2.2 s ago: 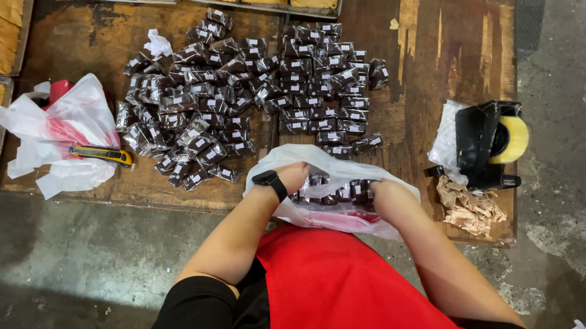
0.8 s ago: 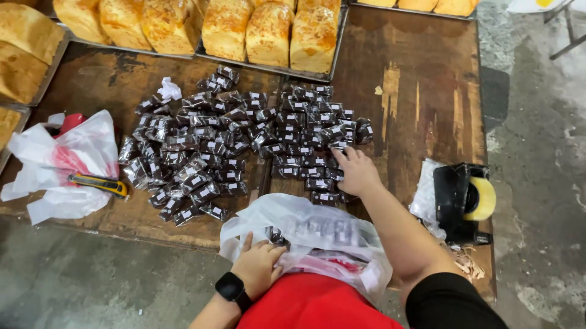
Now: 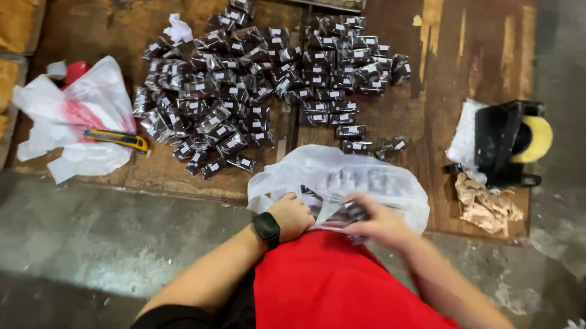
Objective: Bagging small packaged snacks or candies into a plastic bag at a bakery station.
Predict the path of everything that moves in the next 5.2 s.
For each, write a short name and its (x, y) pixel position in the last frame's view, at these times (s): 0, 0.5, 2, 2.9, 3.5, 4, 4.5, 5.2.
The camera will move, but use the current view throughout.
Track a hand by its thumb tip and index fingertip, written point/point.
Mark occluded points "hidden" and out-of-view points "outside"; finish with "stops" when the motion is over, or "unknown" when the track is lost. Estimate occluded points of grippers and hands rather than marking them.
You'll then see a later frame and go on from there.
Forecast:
white plastic bag with red print: (337, 190) (348, 205) (332, 206) (334, 199) (347, 200) stops
handful of wrapped dark snacks: (351, 215) (340, 206) (350, 217) (350, 217) (345, 215) (354, 216) (355, 225) (345, 226)
handful of wrapped dark snacks: (347, 125) (347, 125) (358, 135) (405, 127) (367, 222) (373, 226) (384, 230) (385, 228)
left hand: (305, 224)/(303, 226) (303, 239)/(305, 238) (324, 235)/(338, 228) (322, 235)/(337, 223) (335, 245)/(343, 227) (339, 231)/(351, 223) (335, 230)/(346, 221) (316, 240)/(324, 221)
right hand: (350, 231)/(345, 203) (312, 218)/(344, 201) (363, 158)/(340, 123) (387, 139)/(396, 118) (361, 229)/(386, 214) (367, 236)/(389, 209) (388, 249)/(394, 236) (380, 246)/(393, 240)

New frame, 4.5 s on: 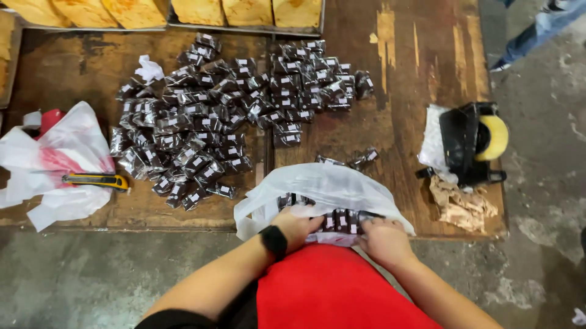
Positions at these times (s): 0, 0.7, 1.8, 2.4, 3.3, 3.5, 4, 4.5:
white plastic bag with red print: (322, 201) (321, 203) (311, 207) (309, 210) (366, 211) (362, 212) (347, 204) (338, 192)
handful of wrapped dark snacks: (327, 221) (319, 224) (306, 220) (306, 220) hidden hidden hidden hidden
handful of wrapped dark snacks: (348, 221) (350, 219) (350, 207) (350, 207) (350, 207) (350, 207) (350, 207) hidden
handful of wrapped dark snacks: (337, 95) (337, 95) (332, 88) (324, 100) (390, 220) (381, 218) (377, 218) (382, 215)
left hand: (309, 229)/(319, 219) (294, 242)/(299, 222) (244, 256)/(236, 241) (272, 237)/(270, 221) (401, 184)/(423, 183) (402, 193)/(410, 196) (394, 189)/(397, 192) (369, 231)/(390, 217)
right hand: (363, 241)/(367, 228) (356, 240)/(368, 232) (332, 104)/(330, 75) (320, 108)/(320, 83) (384, 225)/(410, 207) (370, 233)/(398, 216) (386, 234)/(394, 210) (402, 227)/(411, 233)

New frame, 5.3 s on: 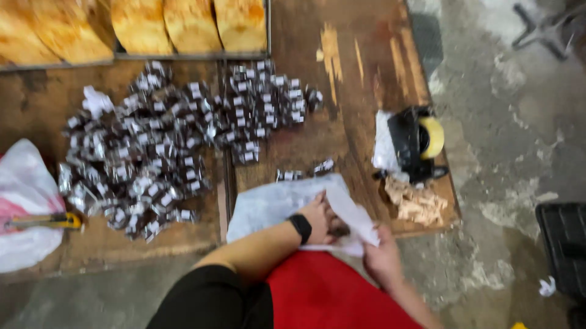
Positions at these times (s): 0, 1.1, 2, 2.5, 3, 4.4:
white plastic bag with red print: (302, 212) (280, 214) (290, 211) (288, 215) (305, 218) (278, 215)
handful of wrapped dark snacks: (293, 106) (293, 106) (293, 106) (293, 106) (293, 106) (271, 114)
single wrapped dark snack: (314, 100) (314, 100) (314, 100) (314, 100) (314, 100) (311, 114)
left hand: (333, 239)/(334, 227) (215, 209)/(219, 199) (244, 225)/(252, 218) (234, 233)/(241, 228) (248, 237)/(261, 239) (222, 249)/(198, 215)
right hand: (362, 238)/(363, 230) (256, 237)/(248, 224) (241, 228)/(239, 213) (255, 223)/(252, 212) (302, 234)/(304, 219) (271, 141)/(279, 87)

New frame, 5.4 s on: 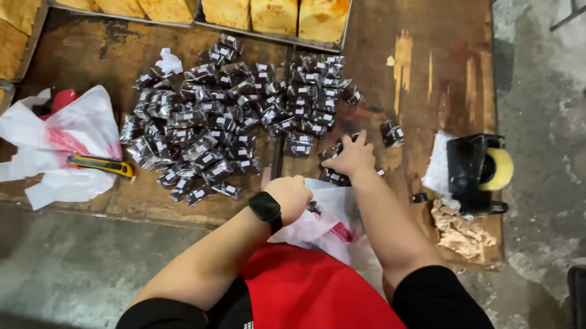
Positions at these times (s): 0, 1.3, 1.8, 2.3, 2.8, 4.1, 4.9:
white plastic bag with red print: (325, 221) (324, 212) (323, 216) (321, 215) (339, 211) (339, 201) (346, 213)
handful of wrapped dark snacks: (337, 150) (313, 198) (309, 205) (300, 201) (318, 199) stops
left hand: (303, 200)/(303, 203) (289, 214)/(286, 190) (295, 218)/(297, 186) (283, 197)/(280, 183) (293, 191)/(293, 184) (298, 166)/(301, 161) (280, 195)/(287, 191)
right hand: (325, 167)/(343, 139) (300, 199)/(332, 188) (316, 227)/(329, 186) (299, 220)/(312, 183) (396, 222)/(393, 209) (398, 222)/(386, 188) (408, 210)/(408, 209)

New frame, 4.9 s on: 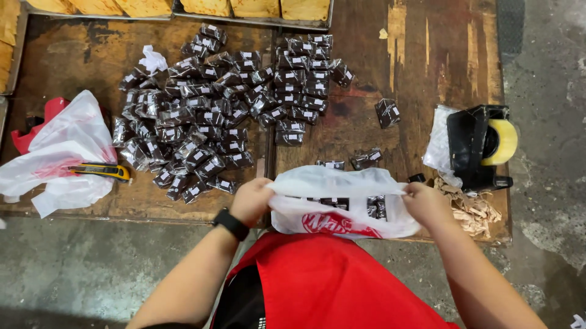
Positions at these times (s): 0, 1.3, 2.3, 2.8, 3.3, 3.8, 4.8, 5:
white plastic bag with red print: (341, 203) (334, 210) (332, 209) (332, 204) (331, 209) (332, 213) (334, 208) (334, 206)
left hand: (271, 190)/(279, 185) (257, 203)/(272, 199) (311, 220)/(307, 221) (298, 162)/(306, 156) (297, 229)/(310, 215) (312, 192)/(316, 187) (305, 223)/(291, 168) (303, 224)/(291, 171)
right hand: (404, 196)/(405, 194) (403, 216)/(401, 219) (360, 223)/(354, 213) (363, 162)/(359, 159) (355, 250)/(349, 238) (354, 186)/(346, 180) (362, 241)/(389, 196) (364, 240)/(382, 193)

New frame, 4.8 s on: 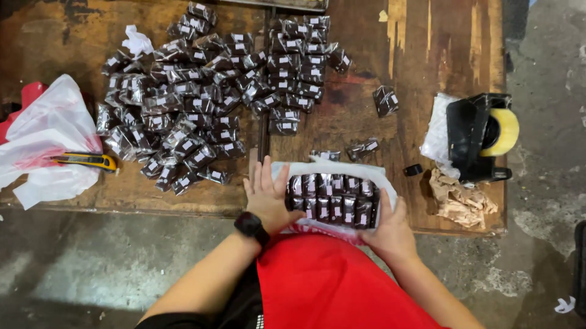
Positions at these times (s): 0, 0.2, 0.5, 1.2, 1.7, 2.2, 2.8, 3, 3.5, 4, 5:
white plastic bag with red print: (331, 199) (331, 197) (316, 202) (316, 202) (316, 202) (310, 205) (327, 196) (333, 193) (331, 193) (323, 192) (328, 191)
handful of wrapped dark snacks: (285, 120) (285, 120) (285, 120) (283, 100) (280, 113) (290, 125) (366, 105) (363, 180) (342, 180) (342, 184) (339, 187)
left hand: (302, 216)/(286, 161) (300, 218)/(286, 164) (272, 158)/(269, 135) (271, 130)/(277, 113) (268, 127)/(264, 103) (309, 190)/(315, 182) (318, 180)/(319, 175) (324, 163)/(340, 149) (320, 188)/(334, 159) (330, 204)/(330, 158) (296, 212)/(267, 162)
right hand: (360, 235)/(388, 188) (361, 233)/(381, 185) (383, 176)/(386, 157) (299, 99)/(287, 74) (288, 139)/(277, 100) (291, 144)/(292, 111) (354, 113)/(369, 90) (355, 192)/(361, 158) (339, 200)/(366, 161) (343, 204)/(352, 166) (347, 213)/(360, 162)

